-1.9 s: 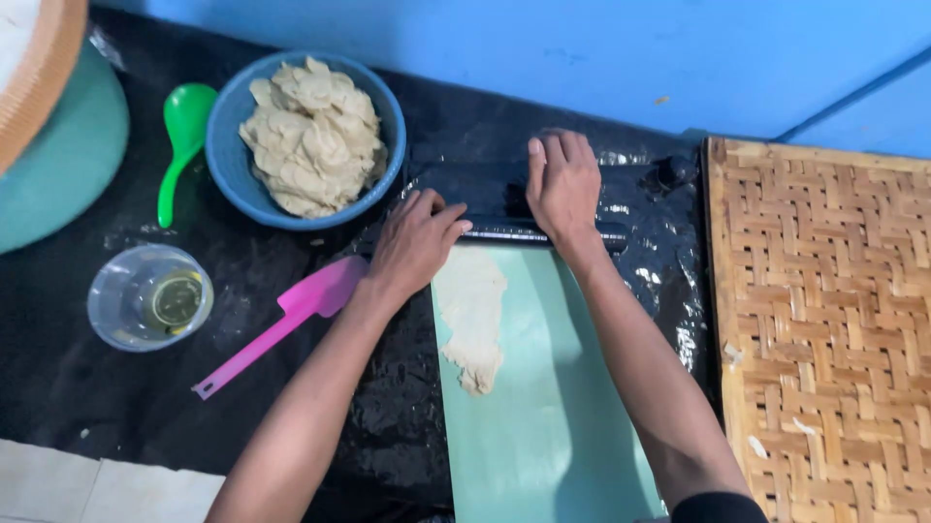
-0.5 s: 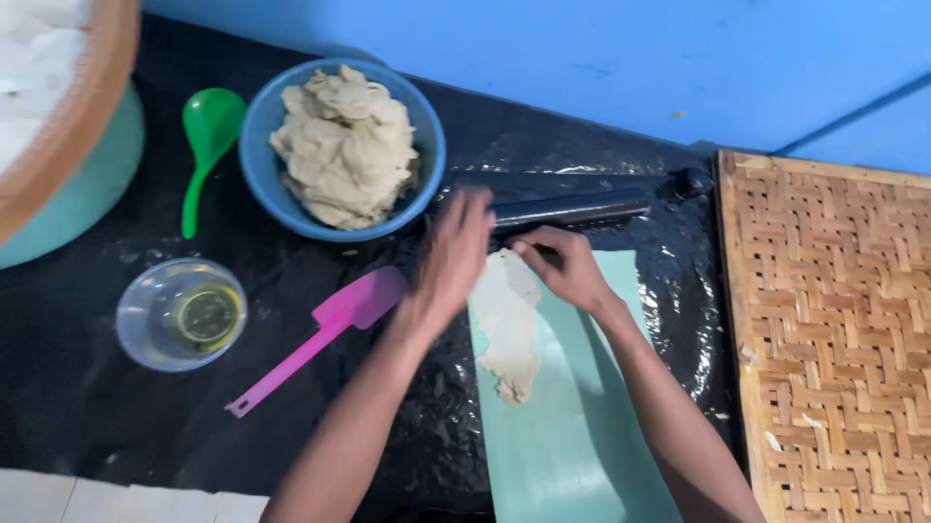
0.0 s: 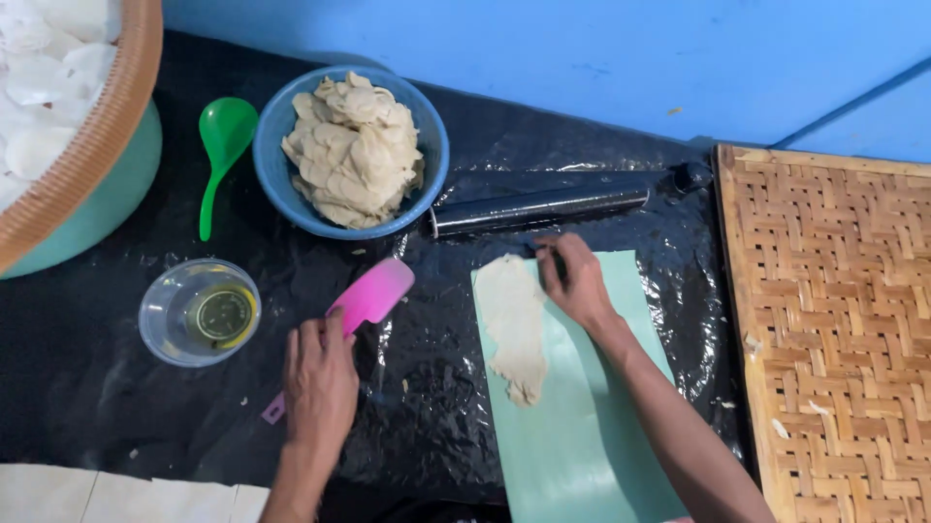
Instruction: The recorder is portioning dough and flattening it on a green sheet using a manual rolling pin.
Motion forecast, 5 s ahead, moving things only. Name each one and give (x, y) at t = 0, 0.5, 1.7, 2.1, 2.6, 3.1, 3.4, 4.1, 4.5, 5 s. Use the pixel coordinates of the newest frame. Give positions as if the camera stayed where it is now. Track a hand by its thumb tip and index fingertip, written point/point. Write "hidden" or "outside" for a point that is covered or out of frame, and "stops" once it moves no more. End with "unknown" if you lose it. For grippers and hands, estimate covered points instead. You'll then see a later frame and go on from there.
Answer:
pink spatula: (342, 328) (439, 301) (450, 274) (418, 297) (416, 289) (432, 272) (417, 282) (389, 331) (369, 329) (368, 326)
small dough scrap: hidden (530, 265) (530, 265) (530, 265) (529, 265) (544, 241) (563, 286) (545, 300) (553, 295) (553, 295)
left hand: (349, 340)/(338, 312) (459, 301)/(453, 295) (469, 273)/(450, 277) (440, 288)/(419, 294) (455, 279)/(433, 283) (463, 262)/(443, 269) (446, 267)/(423, 280) (404, 318)/(391, 318) (388, 306)/(372, 288) (504, 232)/(518, 189)
right hand: (548, 252)/(541, 238) (538, 271)/(553, 266) (547, 268)/(546, 247) (543, 268)/(541, 251) (537, 274)/(527, 259) (536, 246)/(541, 242) (558, 282)/(560, 278) (558, 307)/(544, 289) (550, 301)/(545, 272) (587, 271)/(593, 264)

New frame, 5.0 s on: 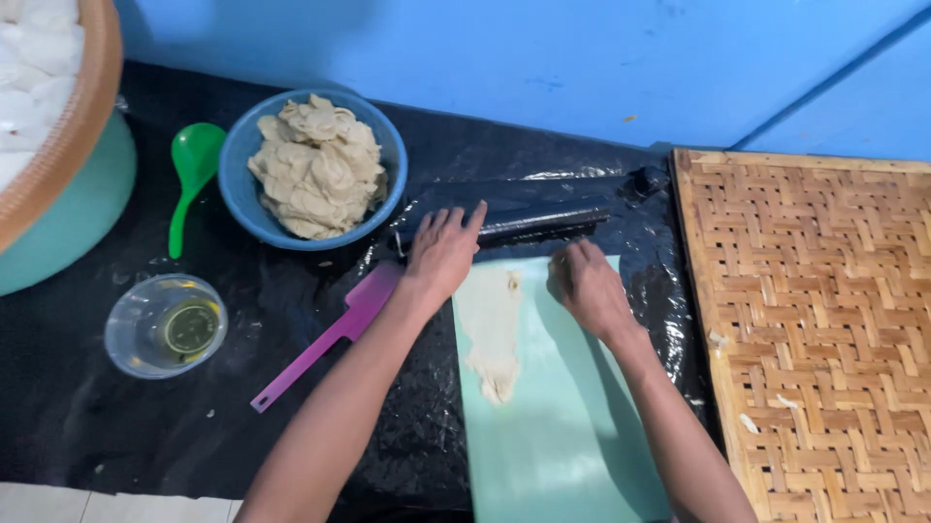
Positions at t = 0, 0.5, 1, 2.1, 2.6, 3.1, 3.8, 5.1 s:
black rolling pin: (502, 227) (507, 261) (509, 286) (508, 233) stops
pink spatula: (335, 333) (335, 333) (335, 333) (332, 339) (333, 336) (294, 303) (274, 218) (259, 226)
green plastic sheet: (554, 392) (540, 371) stops
left hand: (469, 237)/(479, 195) (462, 276)/(494, 239) (493, 336)/(485, 279) (402, 296)/(390, 270) (349, 335)/(341, 312) (303, 294)/(295, 294) (301, 213)/(297, 221) (293, 223)/(289, 233)
right hand: (552, 270)/(557, 263) (575, 223)/(588, 202) (555, 284)/(573, 238) (570, 173)/(576, 182) (572, 199)/(574, 199) (527, 231)/(535, 209) (370, 212)/(391, 180) (373, 215)/(393, 189)

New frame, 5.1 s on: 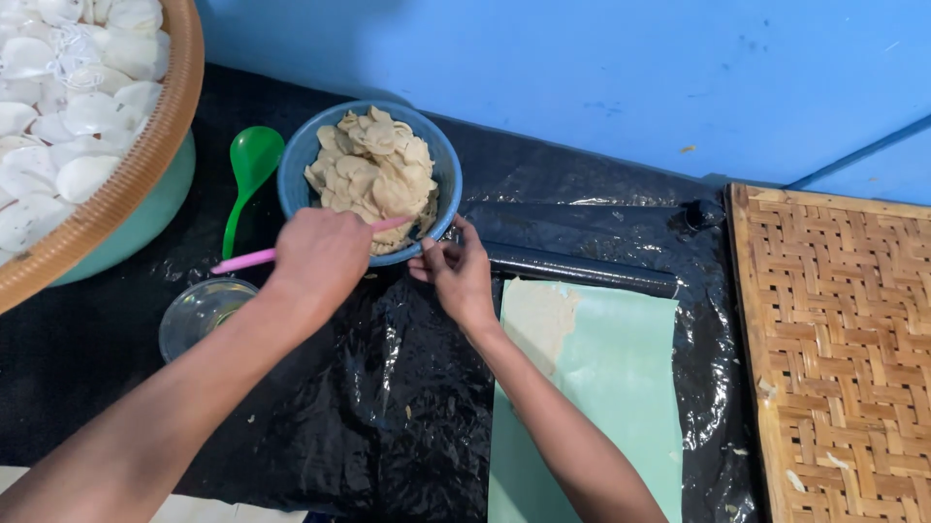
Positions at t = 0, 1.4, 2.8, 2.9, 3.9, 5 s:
pink spatula: (317, 244) (353, 228) (314, 227) (313, 226) (310, 223) (312, 237)
left hand: (351, 244)/(345, 252) (383, 232)/(378, 237) (379, 225)/(331, 244) (377, 225)/(330, 243) (373, 228)/(352, 223) (352, 223)/(316, 248)

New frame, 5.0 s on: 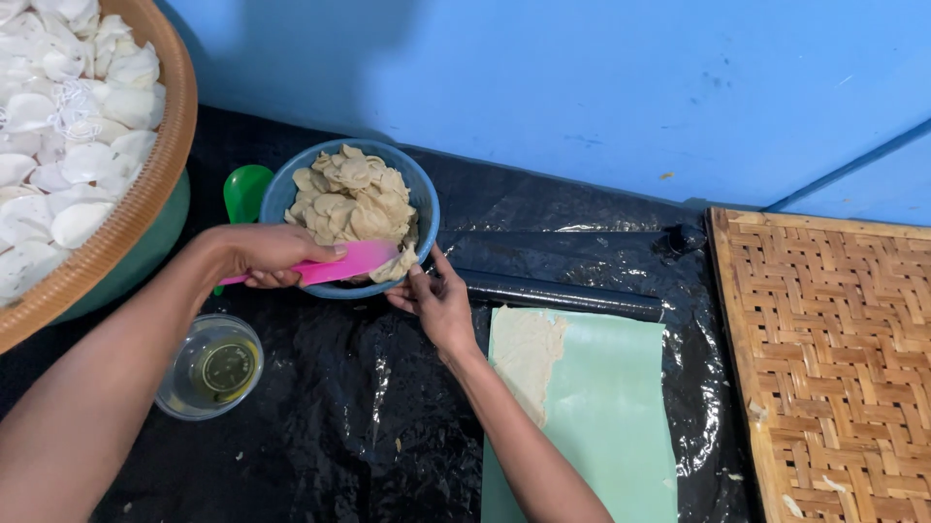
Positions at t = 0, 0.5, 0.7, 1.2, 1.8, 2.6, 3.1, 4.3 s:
black rolling pin: (553, 295) (553, 295) (553, 295) (553, 295) (553, 295) (566, 290) (564, 261) (583, 327)
pink spatula: (303, 269) (296, 270) (258, 269) (285, 269) (318, 268) (342, 271) stops
small lump of dough: (396, 266) (396, 263) (390, 264) (408, 237) (591, 315) (593, 343) (593, 339) (580, 357)
left hand: (341, 253)/(307, 280) (340, 254)/(296, 285) (331, 251)/(292, 263) (349, 247)/(306, 276) (366, 261)/(353, 246) (518, 300)/(535, 267) (526, 292)/(525, 253) (532, 346)/(547, 309)
right hand: (414, 266)/(428, 241) (392, 273)/(412, 250) (398, 268)/(412, 248) (415, 233)/(423, 220) (598, 321)/(606, 306) (605, 351)/(615, 338) (594, 384)/(587, 362) (625, 368)/(619, 352)

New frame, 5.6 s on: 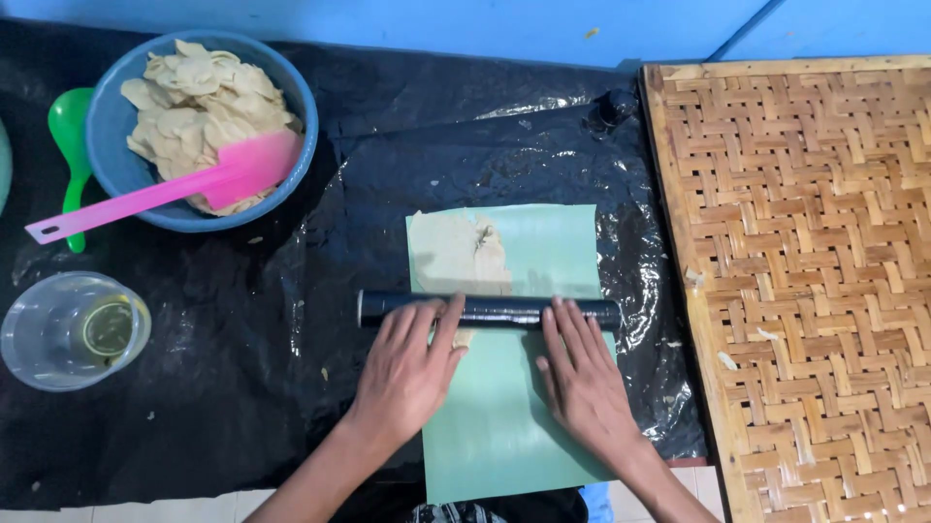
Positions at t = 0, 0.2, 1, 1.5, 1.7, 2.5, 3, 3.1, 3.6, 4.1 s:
black rolling pin: (489, 312) (484, 320) (488, 248) (482, 224) (484, 229) (492, 260) (497, 294) (499, 304) (488, 272) (492, 257)
left hand: (462, 353)/(456, 299) (457, 345)/(452, 302) (474, 242)/(451, 192) (475, 222)/(451, 196) (463, 254)/(455, 214) (474, 279)/(454, 219) (462, 358)/(460, 301) (473, 354)/(464, 302) (464, 298)/(457, 262) (464, 275)/(464, 238)
right hand: (543, 357)/(553, 305) (551, 345)/(550, 312) (518, 206)/(519, 164) (539, 132)/(554, 113) (559, 133)/(555, 124) (531, 242)/(556, 195) (541, 332)/(561, 281) (547, 343)/(561, 291) (482, 376)/(488, 297) outside/(571, 486)

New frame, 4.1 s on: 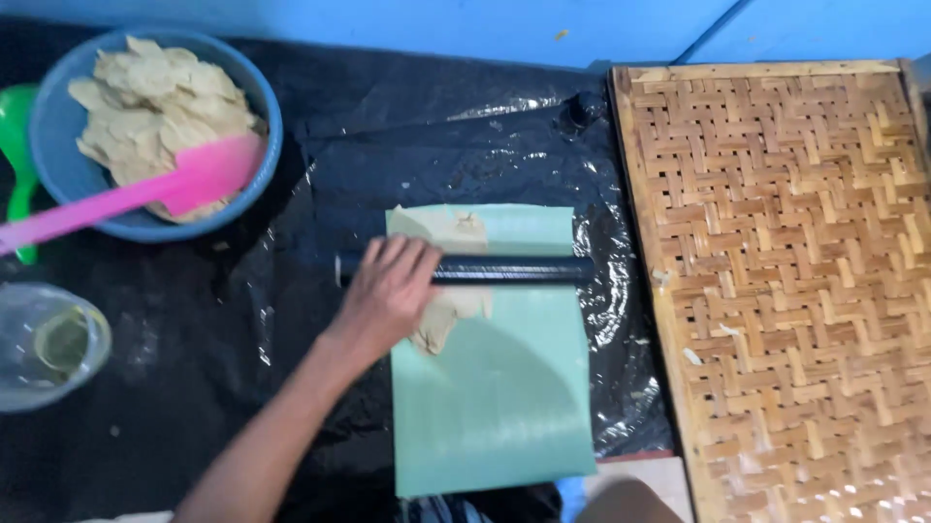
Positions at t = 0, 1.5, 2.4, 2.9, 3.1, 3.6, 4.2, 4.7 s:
black rolling pin: (465, 270) (457, 336) (459, 325) (455, 279) (456, 296) (453, 293) (455, 254) (446, 226)
left hand: (438, 289)/(437, 252) (438, 359)/(425, 305) (415, 355)/(426, 296) (445, 244)/(411, 189) (452, 292)/(416, 232) (443, 311)/(415, 256) (450, 209)/(407, 151) (434, 224)/(421, 204)
right hand: outside/(546, 493) (513, 338)/(543, 288) (496, 325)/(503, 279) (484, 240)/(496, 192) (487, 281)/(507, 230) (481, 306)/(497, 259) (475, 204)/(488, 161) (479, 141)/(492, 117)

